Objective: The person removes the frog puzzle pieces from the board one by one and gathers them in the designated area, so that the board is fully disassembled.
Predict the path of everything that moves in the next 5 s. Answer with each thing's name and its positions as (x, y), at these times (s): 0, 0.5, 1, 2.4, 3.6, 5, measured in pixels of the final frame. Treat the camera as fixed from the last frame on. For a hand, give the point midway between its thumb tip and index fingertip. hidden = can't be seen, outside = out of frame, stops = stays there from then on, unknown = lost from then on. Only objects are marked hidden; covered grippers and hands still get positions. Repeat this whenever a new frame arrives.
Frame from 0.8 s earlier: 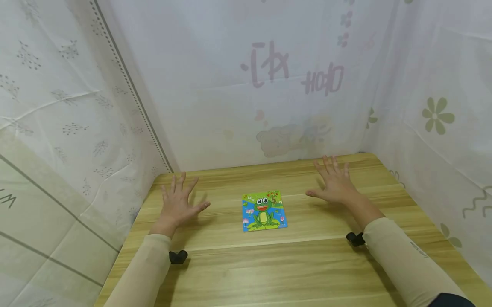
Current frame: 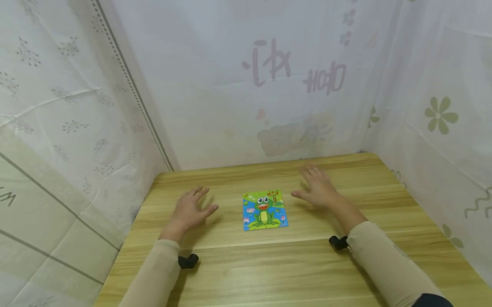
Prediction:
left hand: (207, 199) (217, 204) (230, 209) (242, 211) unknown
right hand: (291, 181) (277, 187) (266, 195) (249, 201) (246, 202) (249, 198)

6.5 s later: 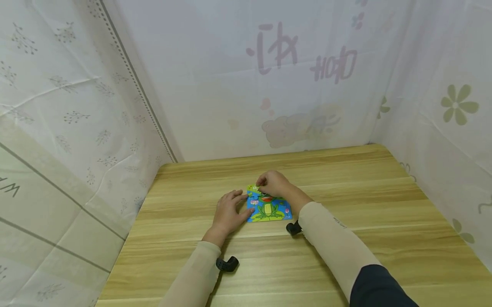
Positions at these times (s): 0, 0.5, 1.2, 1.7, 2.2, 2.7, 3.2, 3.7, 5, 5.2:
green and blue corner puzzle piece: (254, 190) (256, 190) (269, 189) (281, 186) (294, 185) (303, 187) stops
right hand: (253, 189) (255, 188) (267, 185) (279, 184) (293, 182) (301, 184) (303, 184) (303, 185) (300, 180) (293, 179)

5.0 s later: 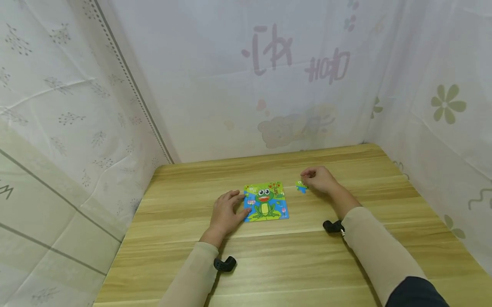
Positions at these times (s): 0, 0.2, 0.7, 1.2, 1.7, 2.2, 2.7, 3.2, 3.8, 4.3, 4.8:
right hand: (297, 179) (290, 178) (269, 185) (261, 190) (258, 192) (258, 192) (260, 192) stops

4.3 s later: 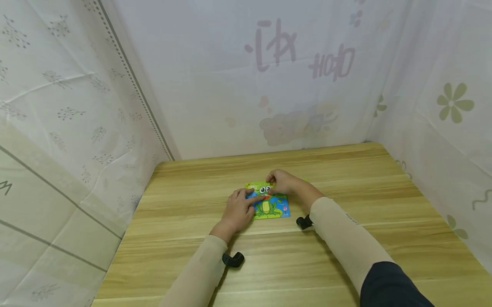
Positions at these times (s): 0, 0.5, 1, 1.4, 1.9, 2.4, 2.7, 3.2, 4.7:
frog eyes puzzle piece: (264, 188) (264, 188) (265, 188) (265, 188) (264, 186) (268, 184) (274, 182) (285, 181) (322, 183)
right hand: (262, 189) (263, 187) (263, 188) (263, 187) (264, 184) (267, 183) (273, 180) (286, 179) (325, 184)

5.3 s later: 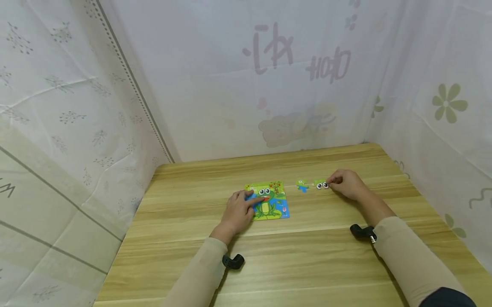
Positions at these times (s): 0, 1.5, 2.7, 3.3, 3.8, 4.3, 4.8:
right hand: (325, 185) (325, 182) (275, 188) stops

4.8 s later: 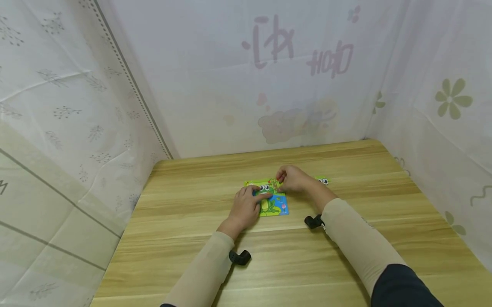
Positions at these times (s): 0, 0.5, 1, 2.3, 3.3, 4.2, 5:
green corner puzzle piece with cattails: (274, 183) (275, 183) (277, 183) (301, 178) (336, 178) (341, 180) (340, 181)
left hand: (260, 199) (260, 199) (260, 199) (260, 199) (259, 199) (250, 195) (241, 203)
right hand: (272, 186) (272, 186) (273, 186) (299, 178) (336, 178) (340, 181) (327, 177)

